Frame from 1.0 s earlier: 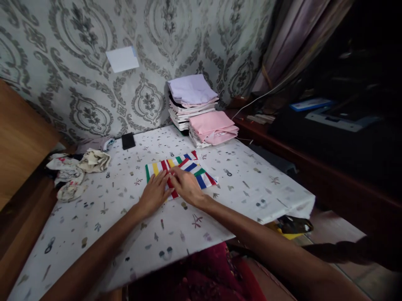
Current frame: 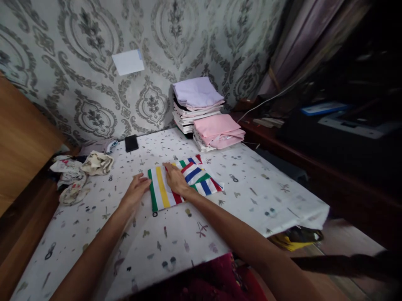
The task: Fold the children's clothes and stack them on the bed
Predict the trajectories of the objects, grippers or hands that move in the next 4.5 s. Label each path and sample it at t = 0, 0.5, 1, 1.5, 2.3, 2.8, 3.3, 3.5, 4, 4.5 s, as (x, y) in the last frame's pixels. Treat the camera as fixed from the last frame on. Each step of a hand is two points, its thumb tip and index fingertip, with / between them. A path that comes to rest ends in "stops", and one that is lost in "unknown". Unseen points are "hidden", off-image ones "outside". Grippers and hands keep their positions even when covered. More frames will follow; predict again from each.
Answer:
multicolored striped shirt: (181, 183) (184, 177) (198, 170) (196, 175) (198, 176) (197, 176) (195, 176) (196, 178) (199, 178) (207, 152)
left hand: (149, 178)/(145, 172) (182, 166)/(177, 162) (210, 179)/(206, 165) (206, 181)/(205, 171) (194, 179)/(194, 183) (189, 202)/(191, 201) (180, 174)/(181, 173) (182, 161)/(180, 161) (192, 181)/(188, 186) (191, 149)/(187, 151)
right hand: (168, 172)/(161, 163) (200, 152)/(188, 152) (215, 151)/(199, 153) (197, 164)/(190, 159) (195, 171)/(191, 162) (187, 175)/(186, 163) (188, 174)/(186, 163) (190, 173)/(188, 164) (197, 161)/(197, 151) (226, 140)/(228, 139)

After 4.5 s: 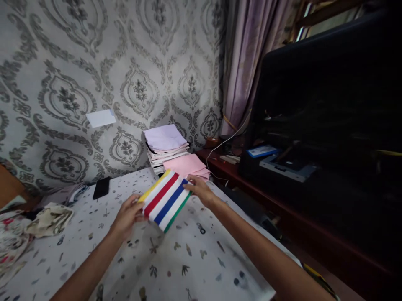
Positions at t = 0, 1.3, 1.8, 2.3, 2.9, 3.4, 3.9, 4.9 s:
multicolored striped shirt: (166, 199) (174, 166) stops
gray printed T-shirt: (60, 196) (55, 194) (14, 194) (55, 220) (99, 247) (91, 250) (88, 251) (62, 246)
bunch of cream patterned clothes: (30, 230) (30, 230) (30, 230) (21, 219) (13, 204) (23, 211) stops
navy garment with yellow lettering: hidden hidden hidden hidden outside (4, 232) (20, 214) (22, 216)
left hand: (144, 200)/(143, 201) (65, 200)/(66, 199) (49, 182)/(48, 186) (26, 236)/(36, 222) (15, 196)/(31, 188) (10, 231)/(16, 222) (38, 205)/(43, 202) (28, 236)/(32, 237)
right hand: (181, 185)/(185, 184) (155, 200)/(153, 198) (106, 222)/(111, 219) unknown

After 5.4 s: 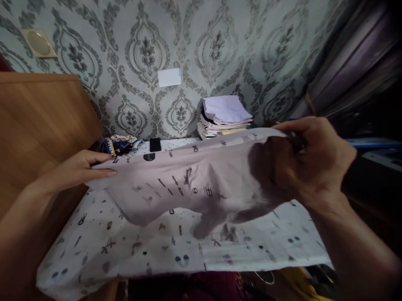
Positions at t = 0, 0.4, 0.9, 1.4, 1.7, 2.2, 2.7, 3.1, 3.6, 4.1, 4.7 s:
gray printed T-shirt: (192, 182) (177, 184) (177, 187) (175, 194) (174, 197) (174, 197) (172, 190) (173, 191) (174, 191) (171, 192) (170, 189)
left hand: (116, 171)/(113, 170) (128, 157)/(124, 158) (141, 195)/(134, 201) (130, 188)/(125, 191) (131, 192)/(127, 192) (135, 165)/(137, 168) (137, 154)/(138, 154) (159, 170)/(159, 164) (152, 167)/(151, 161) (147, 162)/(143, 157) (143, 177)/(138, 171)
right hand: (272, 135)/(265, 132) (207, 145)/(205, 143) (218, 200)/(224, 202) (224, 219)/(240, 230) (223, 203)/(220, 201) (205, 169)/(200, 168) (187, 140)/(186, 138) (179, 168)/(175, 163) (196, 158)/(195, 154) (188, 162)/(190, 156) (187, 168)/(185, 164)

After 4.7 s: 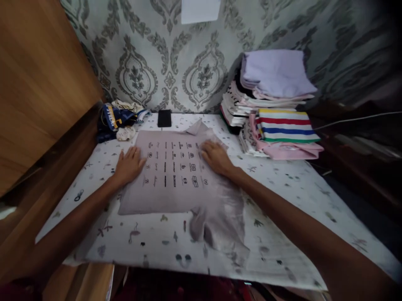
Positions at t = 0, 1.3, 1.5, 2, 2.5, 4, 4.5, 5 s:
gray printed T-shirt: (178, 174) (185, 178) (185, 181) (184, 179) (185, 179) (180, 176) (180, 176) (179, 185)
left hand: (147, 158)/(142, 149) (204, 207)/(202, 217) (209, 233)/(213, 229) (201, 232)/(206, 239) (193, 237)/(201, 238) (145, 134)/(151, 128) (140, 137)/(142, 138) (138, 151)/(142, 153)
right hand: (201, 153)/(199, 147) (256, 229)/(257, 240) (253, 234)/(248, 242) (244, 265)/(233, 245) (253, 268)/(240, 266) (204, 121)/(199, 122) (221, 124)/(222, 129) (216, 162)/(218, 164)

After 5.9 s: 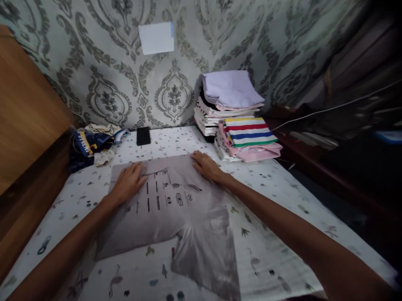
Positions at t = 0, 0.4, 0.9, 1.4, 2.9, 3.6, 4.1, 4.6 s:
gray printed T-shirt: (165, 205) (169, 205) (169, 205) (170, 203) (162, 185) (164, 187) (167, 183) (168, 184)
left hand: (148, 176)/(146, 168) (172, 176)/(172, 174) (162, 179)/(166, 180) (168, 194)/(168, 179) (117, 202)/(116, 200) (181, 177)/(180, 170) (173, 167)/(174, 165) (183, 161)/(181, 162)
right hand: (193, 164)/(189, 157) (186, 173)/(182, 163) (186, 174)/(183, 162) (209, 171)/(207, 162) (212, 165)/(211, 167) (227, 191)/(226, 193) (229, 194)/(227, 194) (228, 191)/(227, 195)

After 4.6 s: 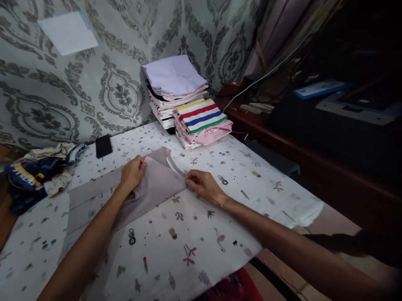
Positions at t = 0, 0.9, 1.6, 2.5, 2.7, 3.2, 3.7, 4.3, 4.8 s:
left hand: (144, 163)/(144, 164) (162, 174)/(163, 175) (177, 180)/(174, 184) (177, 181)/(175, 185) (177, 183)/(180, 185) (176, 184)/(184, 180) (176, 184)/(182, 184) (178, 187)/(187, 184) (178, 188)/(188, 183)

